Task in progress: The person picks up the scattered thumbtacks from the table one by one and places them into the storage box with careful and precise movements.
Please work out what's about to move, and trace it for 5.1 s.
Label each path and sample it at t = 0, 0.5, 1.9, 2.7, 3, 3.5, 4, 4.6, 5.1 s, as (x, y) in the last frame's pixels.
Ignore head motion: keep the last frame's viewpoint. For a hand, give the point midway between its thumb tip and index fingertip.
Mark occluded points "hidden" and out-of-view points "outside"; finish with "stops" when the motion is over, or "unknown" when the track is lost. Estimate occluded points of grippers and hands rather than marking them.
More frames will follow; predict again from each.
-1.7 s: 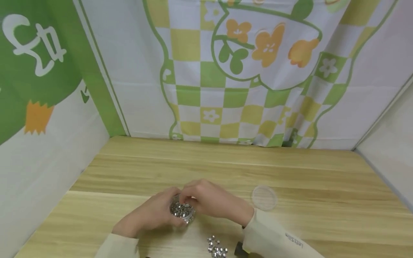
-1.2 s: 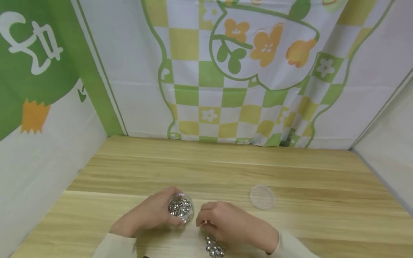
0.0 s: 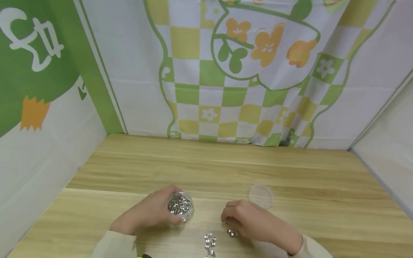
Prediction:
silver thumbtack: (236, 234) (236, 234) (236, 234) hidden hidden (230, 221) hidden hidden hidden
right hand: (217, 218) (177, 196) (200, 204) (209, 212) (227, 229) (220, 217) (176, 198) (219, 226) (221, 226)

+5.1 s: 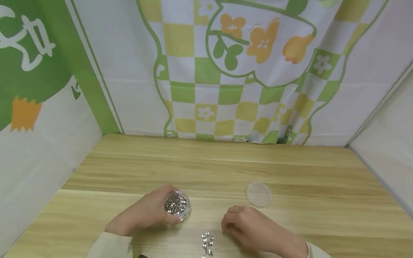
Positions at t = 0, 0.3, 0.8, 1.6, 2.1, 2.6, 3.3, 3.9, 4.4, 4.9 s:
right hand: (218, 226) (190, 206) (184, 201) (213, 225) (174, 200) (199, 230) (181, 204) (182, 210) (199, 232) (183, 205)

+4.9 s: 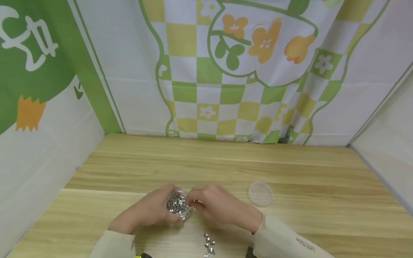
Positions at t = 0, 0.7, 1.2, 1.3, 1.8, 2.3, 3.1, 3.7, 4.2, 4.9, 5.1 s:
right hand: (185, 204) (190, 213) (198, 235) (197, 234) (173, 197) (177, 201) (200, 237) (171, 196) unknown

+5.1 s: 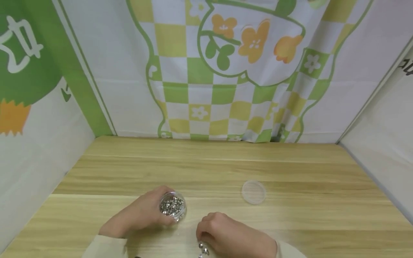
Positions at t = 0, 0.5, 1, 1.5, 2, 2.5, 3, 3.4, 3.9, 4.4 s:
silver thumbtack: (201, 245) (203, 235) hidden hidden hidden hidden hidden hidden hidden hidden
right hand: (194, 238) (194, 228) (183, 216) (166, 197) (199, 241) (200, 244) (174, 206) (167, 200) (182, 226) (192, 243)

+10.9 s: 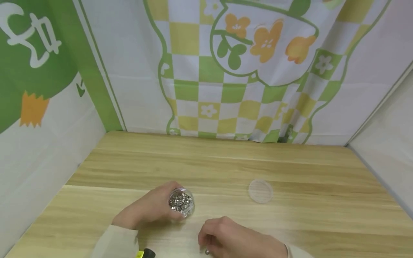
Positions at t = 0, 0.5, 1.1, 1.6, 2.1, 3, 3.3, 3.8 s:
right hand: (198, 240) (175, 196) (191, 235) (197, 256) (195, 251) (176, 198) (177, 199) (209, 191)

